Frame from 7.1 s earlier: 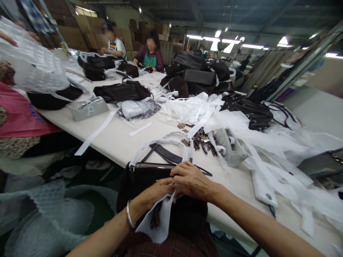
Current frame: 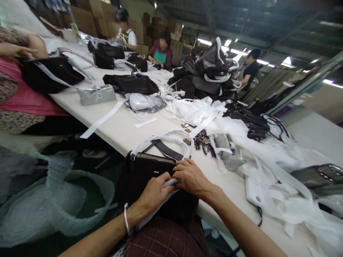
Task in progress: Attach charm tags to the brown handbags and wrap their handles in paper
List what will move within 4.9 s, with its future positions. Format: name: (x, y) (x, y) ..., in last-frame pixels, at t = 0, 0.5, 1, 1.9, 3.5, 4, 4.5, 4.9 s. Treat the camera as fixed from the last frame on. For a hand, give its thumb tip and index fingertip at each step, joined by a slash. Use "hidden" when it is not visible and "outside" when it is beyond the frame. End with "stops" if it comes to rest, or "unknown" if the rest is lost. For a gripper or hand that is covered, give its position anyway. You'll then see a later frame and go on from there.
dark brown handbag with wrapped handles: (155, 187) (158, 184) (175, 165) (178, 157) (175, 155) (179, 157) (176, 157) (175, 157)
white wrapping paper sheet: (165, 193) (158, 197) (177, 166) (177, 161) (189, 158) (187, 156) (180, 159) (176, 158)
left hand: (175, 185)/(173, 186) (162, 193)/(161, 195) (181, 163)/(178, 164) (183, 159)/(182, 159) (182, 163)/(179, 164) (181, 162)/(178, 161) (180, 163)/(178, 161) (178, 163)/(176, 162)
right hand: (176, 186)/(171, 178) (188, 177)/(189, 168) (205, 148)/(204, 146) (183, 156)/(183, 156) (245, 153)/(243, 156) (246, 170)/(250, 176) (186, 154)/(189, 152) (178, 156)/(183, 158)

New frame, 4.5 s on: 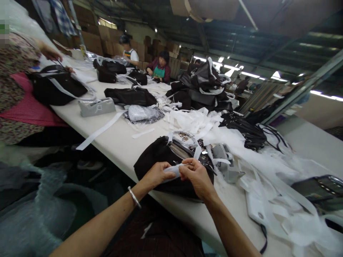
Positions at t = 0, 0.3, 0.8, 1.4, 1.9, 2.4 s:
dark brown handbag with wrapped handles: (171, 169) (171, 169) (170, 169) (177, 168) (170, 155) (131, 47)
left hand: (174, 175)/(173, 173) (172, 176)/(171, 175) (172, 175)/(173, 174) (153, 157)/(151, 145) (138, 139)/(139, 134) (143, 75)/(141, 73)
right hand: (180, 166)/(183, 164) (173, 168)/(178, 170) (175, 177)/(174, 164) (210, 174)/(211, 171) (204, 155)/(202, 150) (186, 68)/(184, 70)

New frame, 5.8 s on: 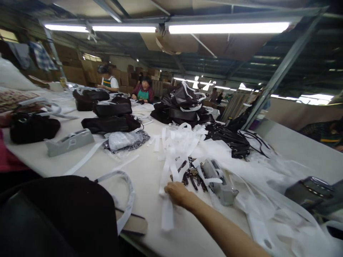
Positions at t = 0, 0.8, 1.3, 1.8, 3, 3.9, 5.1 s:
dark brown handbag with wrapped handles: hidden (164, 208) (175, 235) outside (179, 256) outside (153, 210)
right hand: (174, 194)/(167, 190) (188, 174)/(181, 171) (210, 170)/(208, 165) (171, 210)/(167, 194) (175, 190)/(171, 176) (166, 217)/(163, 208) (175, 216)/(175, 196)

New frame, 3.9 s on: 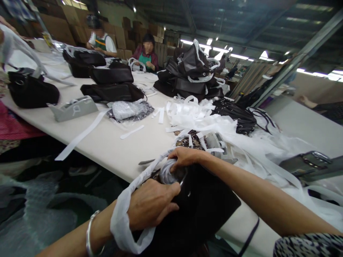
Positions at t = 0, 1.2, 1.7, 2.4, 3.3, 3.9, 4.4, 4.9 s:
dark brown handbag with wrapped handles: (193, 207) (159, 169) (160, 172) (158, 167) stops
small white paper scrap: (214, 151) (214, 151) (214, 151) (214, 152) (231, 184) (241, 176) hidden hidden
left hand: (174, 204)/(173, 198) (121, 131)/(121, 131) (151, 169)/(154, 161) (149, 157)/(155, 153) (233, 192)/(232, 199) (203, 222)/(198, 234) (221, 214)/(218, 231) (206, 149)/(204, 153)
right hand: (172, 173)/(169, 167) (181, 173)/(180, 158) (171, 186)/(172, 185) (211, 161)/(211, 161) (234, 171)/(235, 177) (242, 182)/(245, 181) (218, 185)/(209, 187) (217, 159)/(215, 163)

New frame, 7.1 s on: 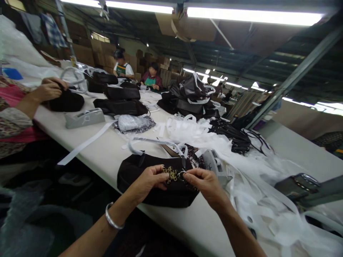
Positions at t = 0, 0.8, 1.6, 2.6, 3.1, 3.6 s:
metal charm tag with ring: (174, 174) (181, 192) (179, 190) (181, 190) (191, 181) (189, 178)
left hand: (171, 174)/(171, 174) (173, 177)/(175, 179) (181, 182)/(177, 184) (187, 174)/(182, 180) (186, 158)/(182, 159) (189, 155)/(183, 158)
right hand: (185, 174)/(184, 177) (185, 181)/(182, 182) (190, 184)/(184, 183) (186, 179)/(183, 179) (189, 159)/(188, 165) (188, 158)/(187, 163)

